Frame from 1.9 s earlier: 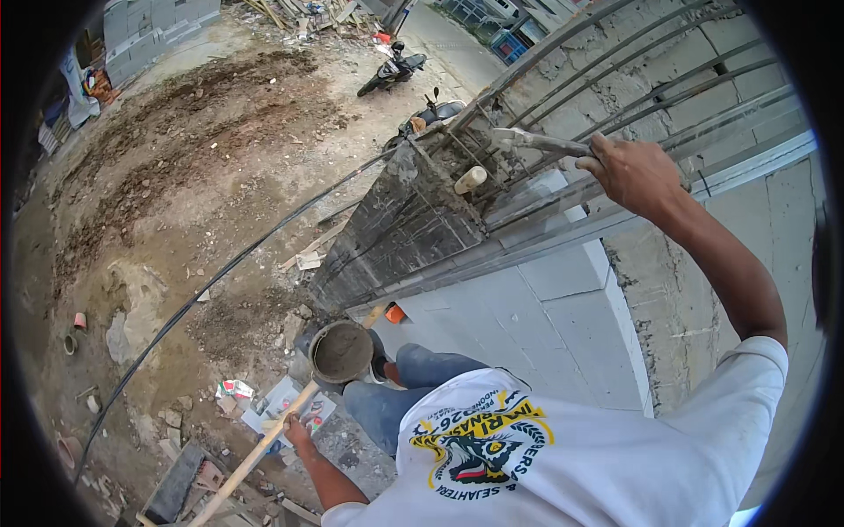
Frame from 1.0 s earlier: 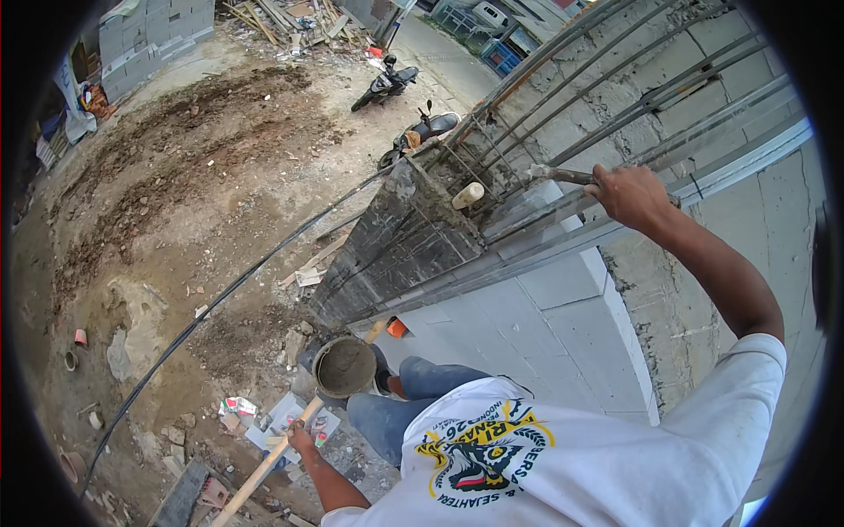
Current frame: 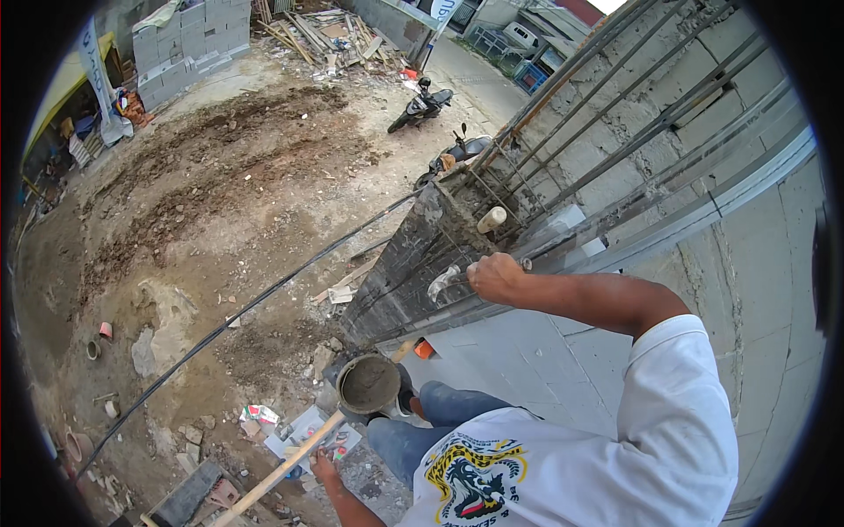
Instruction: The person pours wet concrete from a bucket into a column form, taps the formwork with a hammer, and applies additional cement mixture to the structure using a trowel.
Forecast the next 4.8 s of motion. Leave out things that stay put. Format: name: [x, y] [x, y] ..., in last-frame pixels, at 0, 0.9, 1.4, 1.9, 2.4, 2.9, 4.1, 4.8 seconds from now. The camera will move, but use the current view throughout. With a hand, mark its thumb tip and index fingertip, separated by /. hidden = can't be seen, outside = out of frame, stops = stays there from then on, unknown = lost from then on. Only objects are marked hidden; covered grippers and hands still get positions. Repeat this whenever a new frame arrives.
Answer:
claw hammer: [463, 275] [347, 346] [406, 301] [464, 292] [383, 362] [440, 301] [412, 389] [589, 382]
left hand: [317, 450]/[320, 448] [313, 489]/[317, 486] [300, 485]/[302, 482] [283, 452]/[284, 448] [291, 475]/[293, 471] [288, 486]/[285, 480] [347, 511]/[346, 507] [343, 462]/[344, 462]
right hand: [478, 284]/[481, 280] [377, 348]/[384, 334] [418, 325]/[424, 324] [465, 319]/[472, 320] [399, 379]/[403, 376] [432, 332]/[434, 333] [424, 387]/[423, 375] [598, 403]/[601, 392]

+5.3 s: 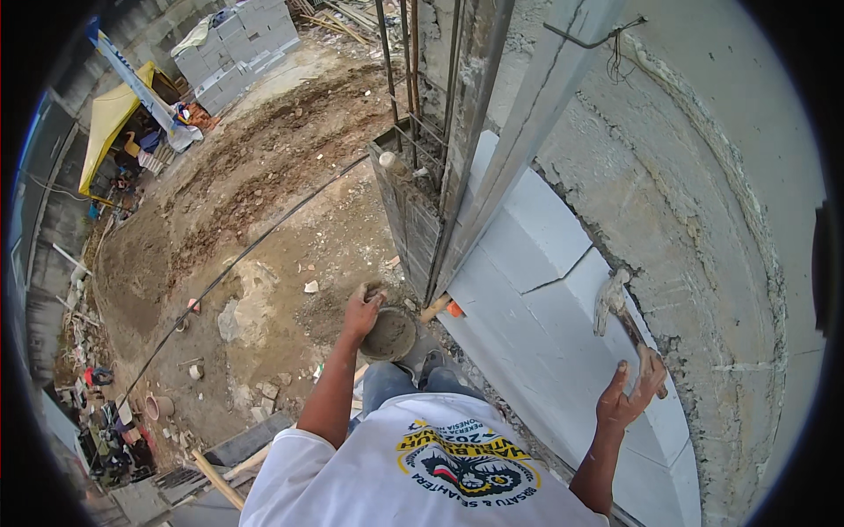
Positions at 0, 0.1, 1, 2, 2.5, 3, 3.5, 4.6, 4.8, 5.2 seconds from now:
wooden-handled trowel: [392, 163] [392, 163] [426, 177] [337, 281] [266, 344] [336, 409] [396, 335] [406, 308] [401, 305] [405, 313]
cement-coated bucket: [389, 335] [389, 335] [389, 335] [389, 335] [389, 335] [389, 335] [389, 335] [386, 336] [386, 331] [367, 341]
left hand: [382, 295]/[378, 285] [378, 329]/[372, 321] [355, 416]/[353, 420] [423, 469]/[426, 469] [473, 474]/[473, 472] [492, 511]/[491, 509] [516, 507]/[518, 502] [383, 350]/[378, 356] [387, 350]/[384, 349] [379, 360]/[362, 353]
right hand: [615, 360]/[633, 342] [503, 340]/[514, 311] [425, 156]/[425, 166] [338, 302]/[333, 291] [293, 343]/[274, 349] [349, 427]/[353, 424] [413, 351]/[420, 346] [421, 316]/[420, 308] [412, 316]/[414, 310] [417, 322]/[420, 318]

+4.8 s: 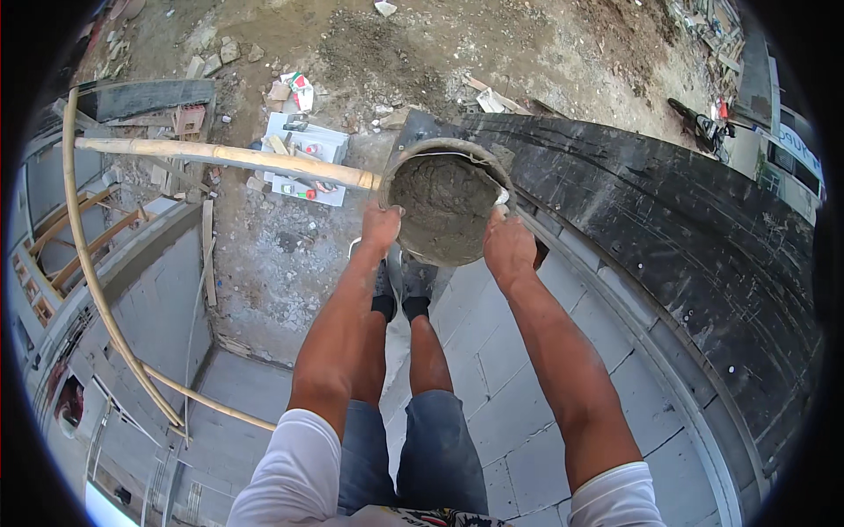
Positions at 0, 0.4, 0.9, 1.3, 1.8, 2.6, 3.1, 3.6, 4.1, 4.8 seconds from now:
wooden-handled trowel: [500, 200] [509, 239] [369, 372] outside hidden [736, 464] hidden hidden hidden [728, 518]
cement-coated bucket: [444, 203] [448, 246] hidden hidden hidden hidden hidden hidden hidden hidden
left hand: [403, 210]/[398, 197] [399, 256]/[390, 210] outside/[86, 475] outside/[108, 478] [376, 485]/[343, 431] unknown
right hand: [495, 236]/[503, 229] [508, 278]/[510, 269] [380, 437]/[376, 387] outside unknown

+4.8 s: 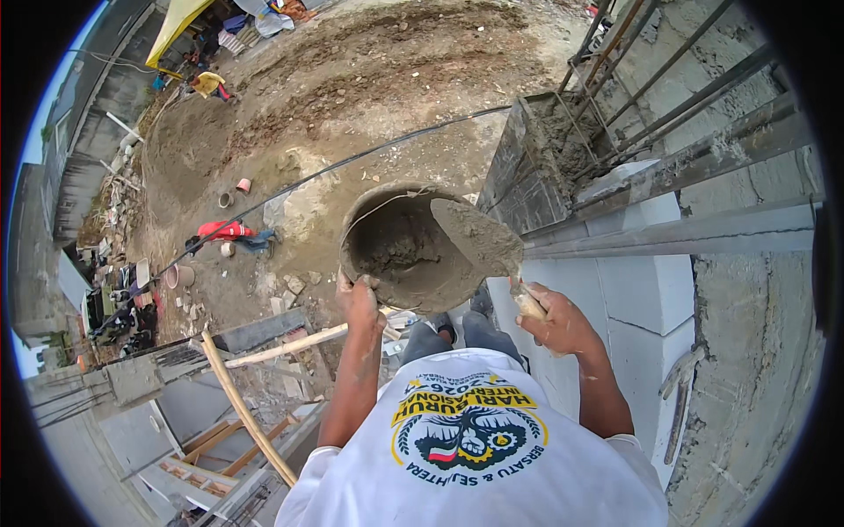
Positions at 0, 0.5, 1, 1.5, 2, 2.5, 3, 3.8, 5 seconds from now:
wooden-handled trowel: [498, 261] [409, 249] [391, 196] [376, 213] [378, 257] [395, 243] [360, 284] [498, 227] [370, 199]
cement-coated bucket: [413, 248] [389, 232] [371, 230] [367, 238] [354, 225] [340, 221] [352, 250] [349, 267] [338, 226]
left hand: [369, 278]/[360, 262] [343, 267]/[328, 240] [320, 265]/[307, 241] [313, 269]/[295, 238] [302, 255]/[285, 231] [318, 264]/[294, 228] [297, 289]/[284, 275] [305, 299]/[293, 293] [289, 263]/[275, 258]
right hand: [524, 321]/[517, 304] [439, 292]/[438, 278] [414, 254]/[415, 239] [401, 260]/[403, 238] [411, 285]/[404, 261] [412, 270]/[415, 242] [401, 316]/[383, 303] [526, 280]/[502, 273] [399, 249]/[394, 221]

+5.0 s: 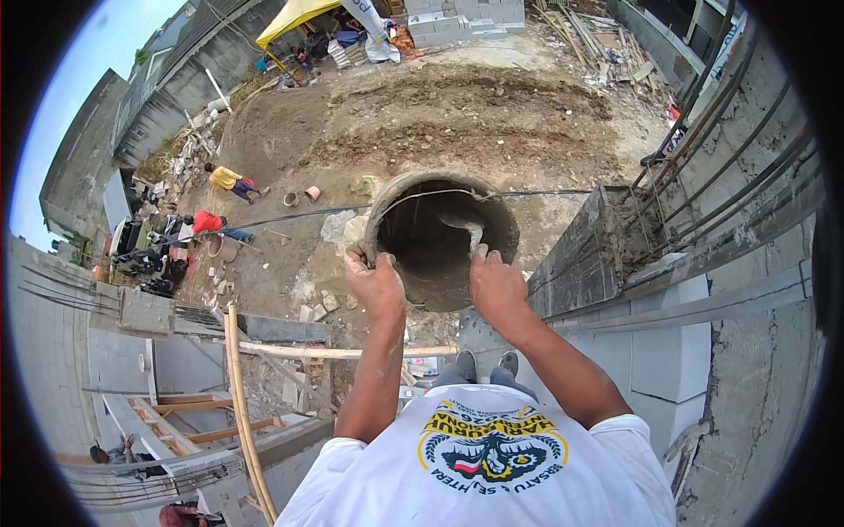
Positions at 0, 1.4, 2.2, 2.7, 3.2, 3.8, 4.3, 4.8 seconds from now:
wooden-handled trowel: [470, 228] [472, 251] [446, 291] [600, 271] [574, 256] [600, 250] [507, 291] [429, 296]
cement-coated bucket: [440, 240] [438, 215] [402, 245] [395, 288] [412, 284] [407, 300] [403, 293] [401, 282]
left hand: [386, 255]/[374, 245] [405, 259]/[396, 241] [342, 271]/[340, 267] [349, 301]/[342, 298] [365, 291]/[364, 286] [368, 309]/[365, 305] [366, 317]/[358, 318] [362, 298]/[353, 289]
right hand: [481, 278]/[483, 254] [470, 286]/[478, 272] [482, 337]/[456, 330] [616, 302]/[598, 288] [562, 270]/[562, 276] [607, 284]/[596, 284] [523, 334]/[524, 319] [453, 324]/[456, 316]

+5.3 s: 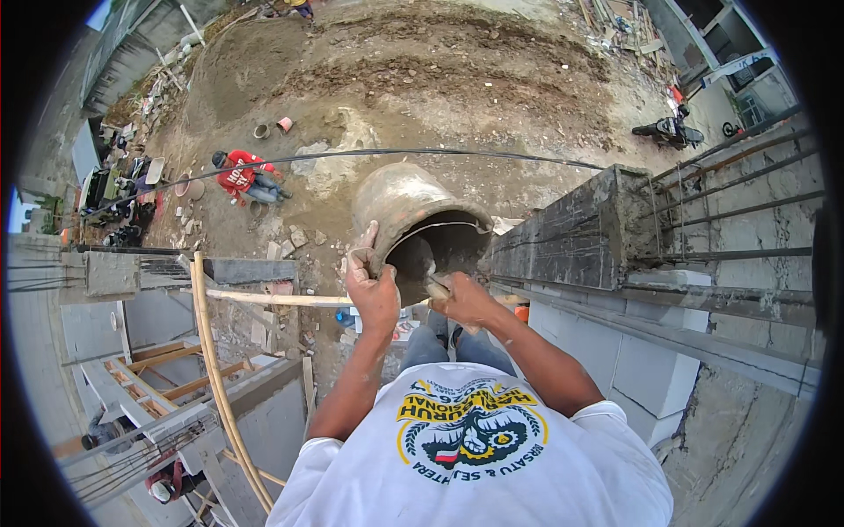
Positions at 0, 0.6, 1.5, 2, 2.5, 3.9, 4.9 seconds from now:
wooden-handled trowel: [425, 270] [614, 246] [514, 287] [517, 317] [549, 327] hidden [388, 329]
cement-coated bucket: [422, 229] [391, 263] hidden hidden hidden hidden hidden
cement-coated bucket: hidden hidden hidden hidden hidden [387, 417] [385, 497]
left hand: [390, 270]/[376, 235] [350, 299]/[343, 296] [161, 221]/[162, 221] [406, 345]/[400, 354] [424, 379]/[423, 384] [402, 401]/[408, 404] [385, 500]/[387, 493]
right hand: [436, 304]/[438, 296] [634, 294]/[617, 273] [523, 326]/[525, 322] [525, 339]/[529, 339] [557, 349]/[561, 346] [514, 291]/[514, 280] [427, 330]/[422, 325]

